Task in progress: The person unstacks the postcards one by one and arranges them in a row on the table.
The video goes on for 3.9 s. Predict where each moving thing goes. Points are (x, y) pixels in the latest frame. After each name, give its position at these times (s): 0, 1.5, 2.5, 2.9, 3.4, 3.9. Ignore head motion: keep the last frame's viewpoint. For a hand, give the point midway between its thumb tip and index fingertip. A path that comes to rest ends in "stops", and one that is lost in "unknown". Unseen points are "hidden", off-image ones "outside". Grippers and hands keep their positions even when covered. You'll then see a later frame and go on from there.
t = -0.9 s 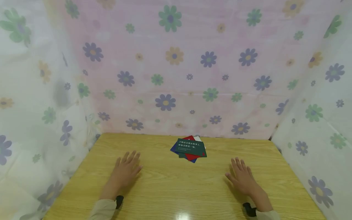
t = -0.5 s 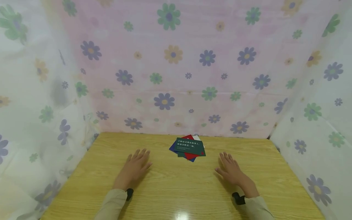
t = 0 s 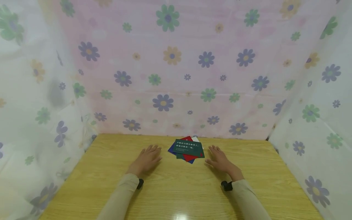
dark green postcard with two lines of text: (186, 147) (186, 149) (185, 151) (186, 151) (186, 153) (186, 162)
left hand: (157, 153) (169, 150) (169, 151) (169, 151) (169, 153) (168, 161)
right hand: (204, 153) (196, 149) (195, 151) (196, 151) (197, 155) (198, 163)

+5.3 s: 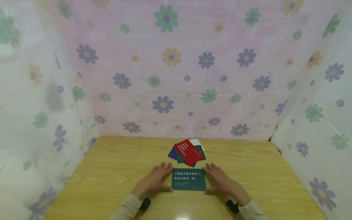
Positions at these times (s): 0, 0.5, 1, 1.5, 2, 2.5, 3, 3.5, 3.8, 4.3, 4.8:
red postcard: (189, 152) (189, 152) (189, 152) (189, 152) (189, 152) (189, 152) (190, 148) (189, 145) stops
left hand: (170, 178) (170, 179) (170, 179) (170, 179) (168, 173) (173, 162) (178, 154) (178, 156) (177, 156) (177, 156) (172, 150)
right hand: (200, 179) (200, 180) (200, 180) (201, 180) (194, 178) (189, 168) (186, 164) (189, 160) (190, 157) (191, 154) (194, 151)

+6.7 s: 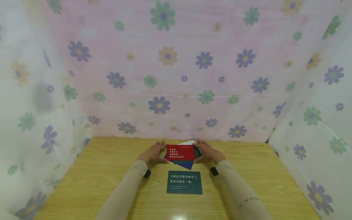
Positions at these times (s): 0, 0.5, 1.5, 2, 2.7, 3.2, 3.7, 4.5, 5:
red postcard: (180, 153) (181, 152) (182, 159) (181, 165) (176, 169) (165, 176) (155, 181) (148, 182) (149, 181)
right hand: (190, 152) (190, 152) (193, 159) (191, 164) (187, 169) (178, 176) (168, 179) (161, 181) (162, 181)

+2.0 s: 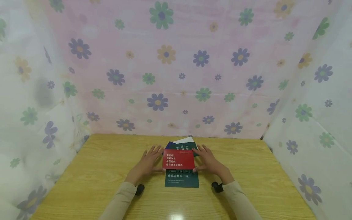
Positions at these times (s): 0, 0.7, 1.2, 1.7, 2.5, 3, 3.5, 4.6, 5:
red postcard: (178, 159) (174, 162) (163, 170) (154, 174) (146, 175) (148, 174) (147, 174) (148, 175) (153, 175)
left hand: (161, 159) (156, 162) (145, 170) (136, 173) (129, 174) (131, 173) (131, 174) (131, 175) (134, 176)
right hand: (189, 159) (185, 164) (176, 171) (167, 174) (159, 175) (160, 175) (159, 176) (160, 176) (162, 172)

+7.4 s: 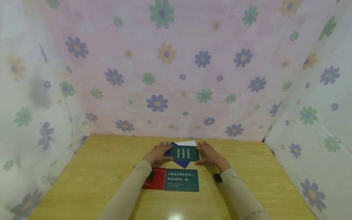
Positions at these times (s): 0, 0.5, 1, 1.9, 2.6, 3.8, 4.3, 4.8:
dark green postcard with three lines of text: (185, 153) (185, 153) (185, 153) (185, 154) (186, 154) (187, 154) (189, 160) (194, 170)
right hand: (192, 155) (193, 153) (194, 153) (194, 155) (195, 154) (197, 155) (200, 161) (205, 172)

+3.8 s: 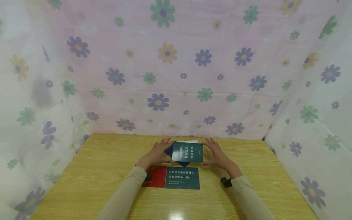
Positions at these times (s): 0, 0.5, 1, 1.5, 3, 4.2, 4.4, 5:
dark green postcard with three lines of text: (188, 152) (190, 159) (195, 168) (203, 175) (216, 178) stops
left hand: (170, 151) (172, 157) (177, 167) (185, 174) (198, 178) (198, 179) (198, 179) (188, 178)
right hand: (198, 153) (200, 160) (206, 170) (215, 176) (226, 180) (226, 180) (226, 180) (222, 185)

